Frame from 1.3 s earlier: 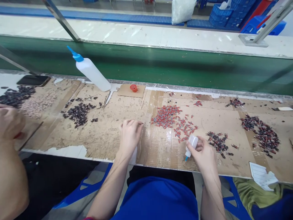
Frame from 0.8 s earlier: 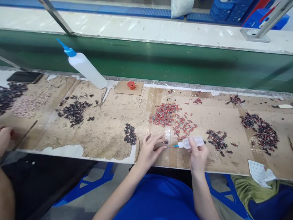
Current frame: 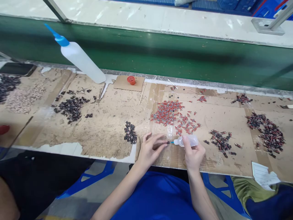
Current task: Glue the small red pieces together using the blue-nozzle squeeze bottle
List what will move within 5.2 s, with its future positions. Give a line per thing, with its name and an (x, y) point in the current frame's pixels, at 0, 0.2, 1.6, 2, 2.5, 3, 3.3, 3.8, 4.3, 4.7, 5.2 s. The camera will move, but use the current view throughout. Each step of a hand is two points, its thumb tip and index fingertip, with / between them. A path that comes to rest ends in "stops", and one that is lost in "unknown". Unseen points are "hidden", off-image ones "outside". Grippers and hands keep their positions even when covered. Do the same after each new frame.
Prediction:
small clear squeeze bottle with blue nozzle: (187, 141) (188, 141) (187, 143) (187, 143) (191, 144) (191, 147) (194, 145) stops
small black plastic piece: (168, 142) (168, 143) (168, 143) (168, 143) (168, 143) (168, 142) (162, 139) (162, 142) (165, 143) (164, 144) (168, 146)
small red piece: hidden hidden hidden hidden hidden hidden hidden (170, 136) (166, 142) (166, 143) (170, 145)
left hand: (166, 144)/(165, 136) (166, 144)/(165, 136) (166, 144)/(165, 136) (166, 144)/(165, 136) (165, 144)/(165, 137) (165, 143)/(167, 143) (160, 141)/(161, 140) (159, 143)/(163, 140) (161, 146)/(165, 143) (162, 144)/(165, 144) (165, 147)/(168, 147)
right hand: (183, 136)/(181, 140) (184, 136)/(182, 138) (184, 137)/(182, 140) (184, 136)/(182, 140) (189, 138)/(186, 142) (191, 137)/(196, 134) (176, 129)/(174, 132) (173, 139)/(170, 138) (168, 145)/(166, 144) (168, 145)/(163, 145) (169, 146)/(168, 149)

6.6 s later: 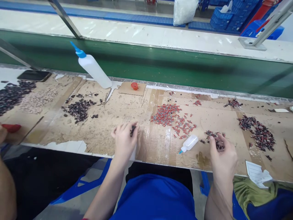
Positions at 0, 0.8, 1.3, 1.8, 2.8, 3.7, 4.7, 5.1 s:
small clear squeeze bottle with blue nozzle: (190, 144) (202, 146) (185, 143) (181, 143) (181, 143) (190, 145) (194, 144) (194, 144)
left hand: (138, 127)/(140, 125) (147, 129)/(151, 131) (161, 144)/(163, 142) (161, 144)/(162, 143) (161, 144)/(162, 143) (161, 144)/(163, 143) (162, 141)/(165, 139) (165, 141)/(167, 140)
right hand: (210, 136)/(213, 135) (205, 138)/(200, 142) (183, 138)/(182, 144) (177, 139)/(176, 143) (177, 139)/(176, 143) (189, 138)/(202, 135) (167, 139)/(164, 138) (169, 140)/(164, 139)

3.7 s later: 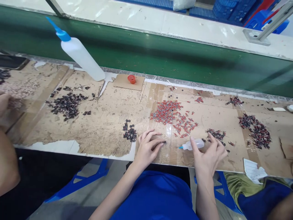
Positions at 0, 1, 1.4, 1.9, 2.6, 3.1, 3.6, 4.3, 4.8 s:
small clear squeeze bottle with blue nozzle: (192, 145) (197, 145) (197, 145) (197, 145) (195, 143) (199, 147) (190, 140) (185, 138) (185, 138)
small black plastic piece: (164, 142) (165, 138) (167, 139) (183, 138) hidden hidden hidden hidden hidden
small red piece: hidden (167, 137) (168, 138) (185, 138) hidden hidden hidden hidden hidden
left hand: (161, 142)/(163, 142) (163, 141)/(166, 138) (166, 141)/(168, 139) (177, 144)/(177, 134) (132, 123)/(135, 126) (166, 142)/(166, 142) (164, 141)/(166, 140) stops
right hand: (191, 138)/(203, 134) (168, 139)/(165, 137) (171, 140)/(166, 139) (189, 141)/(186, 137) (192, 148)/(194, 140) (200, 145)/(196, 142) (187, 136)/(184, 140) (181, 135)/(179, 138) (181, 136)/(179, 138)

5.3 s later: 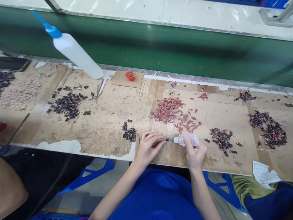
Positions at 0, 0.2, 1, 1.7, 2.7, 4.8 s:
small clear squeeze bottle with blue nozzle: (187, 140) (189, 140) (202, 149) (202, 149) (202, 149) hidden
small black plastic piece: (168, 140) (167, 140) (162, 137) (164, 136) (167, 141) hidden
left hand: (165, 140)/(165, 140) (164, 141)/(165, 139) (158, 138)/(162, 136) (161, 137)/(165, 136) (166, 142)/(168, 141) unknown
right hand: (183, 136)/(181, 139) (186, 136)/(183, 139) (174, 123)/(174, 127) (168, 137)/(166, 135) (171, 143)/(167, 143) unknown

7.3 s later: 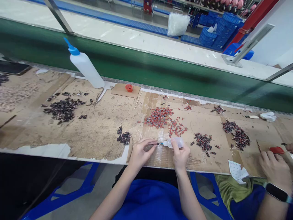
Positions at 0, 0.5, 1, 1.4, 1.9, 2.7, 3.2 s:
small clear squeeze bottle with blue nozzle: (174, 143) (175, 139) (182, 141) (179, 143) (173, 151) stops
small black plastic piece: (158, 144) (158, 144) (158, 144) (158, 144) (153, 138) (159, 133) (163, 134)
left hand: (155, 145)/(157, 143) (155, 145)/(157, 143) (155, 145)/(157, 142) (154, 144)/(156, 144) (150, 140)/(152, 138) (157, 134)/(159, 133) (160, 137)/(163, 135)
right hand: (172, 139)/(171, 144) (172, 139)/(170, 143) (178, 143)/(176, 145) (179, 144)/(185, 140) (168, 130)/(166, 134) (172, 128)/(168, 129) (171, 132)/(171, 136)

